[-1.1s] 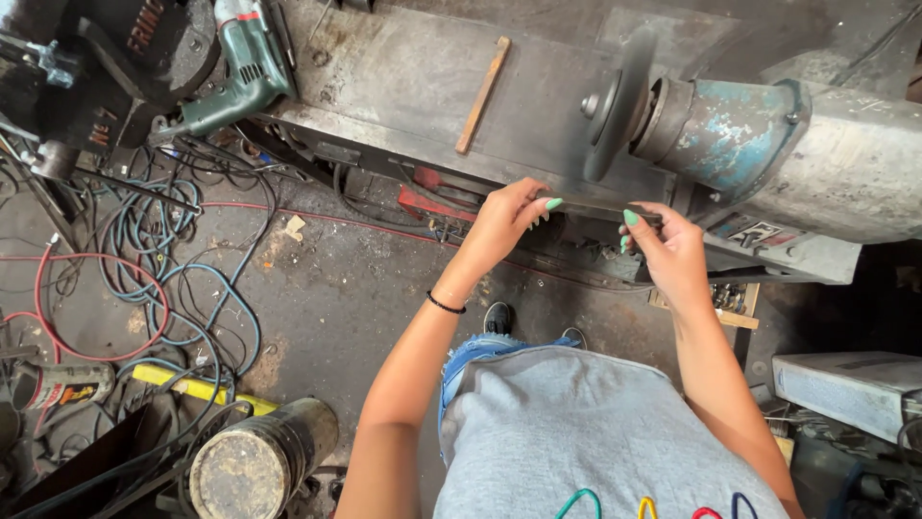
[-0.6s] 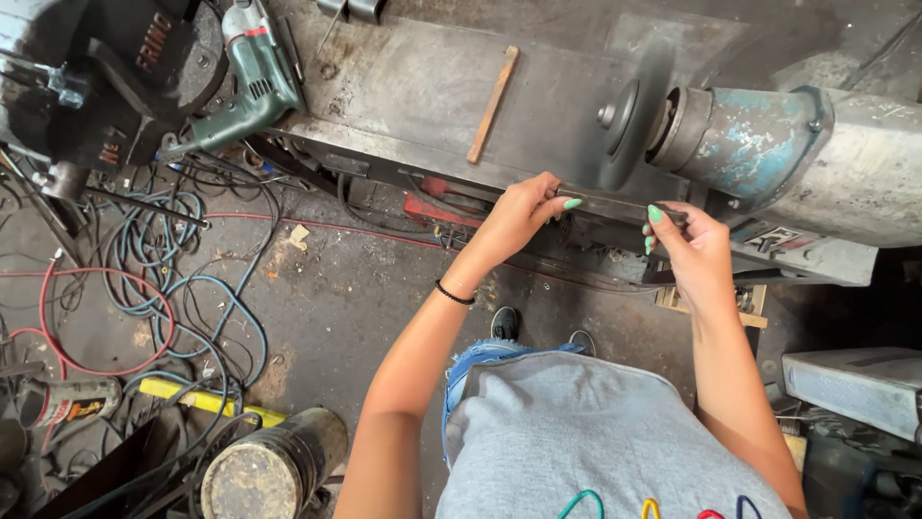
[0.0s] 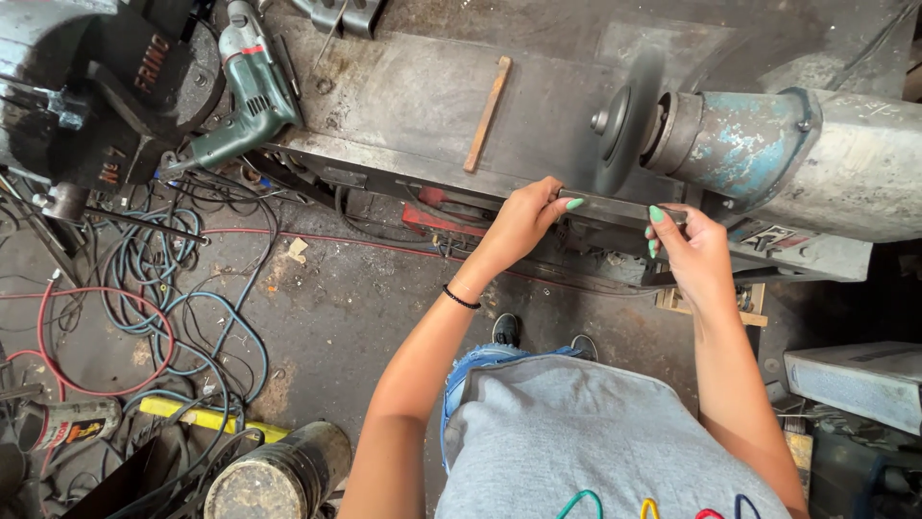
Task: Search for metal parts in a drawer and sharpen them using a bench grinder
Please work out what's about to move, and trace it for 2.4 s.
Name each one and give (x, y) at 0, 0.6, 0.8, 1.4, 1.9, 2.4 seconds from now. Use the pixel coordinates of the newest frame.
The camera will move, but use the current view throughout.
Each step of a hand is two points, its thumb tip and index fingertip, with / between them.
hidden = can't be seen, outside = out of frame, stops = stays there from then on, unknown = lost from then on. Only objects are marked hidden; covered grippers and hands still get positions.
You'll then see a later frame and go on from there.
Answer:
right hand: (656, 211)/(654, 211) (647, 206)/(643, 208) (642, 207)/(640, 212) (647, 206)/(655, 225) (641, 207)/(644, 224) (664, 209)/(664, 231)

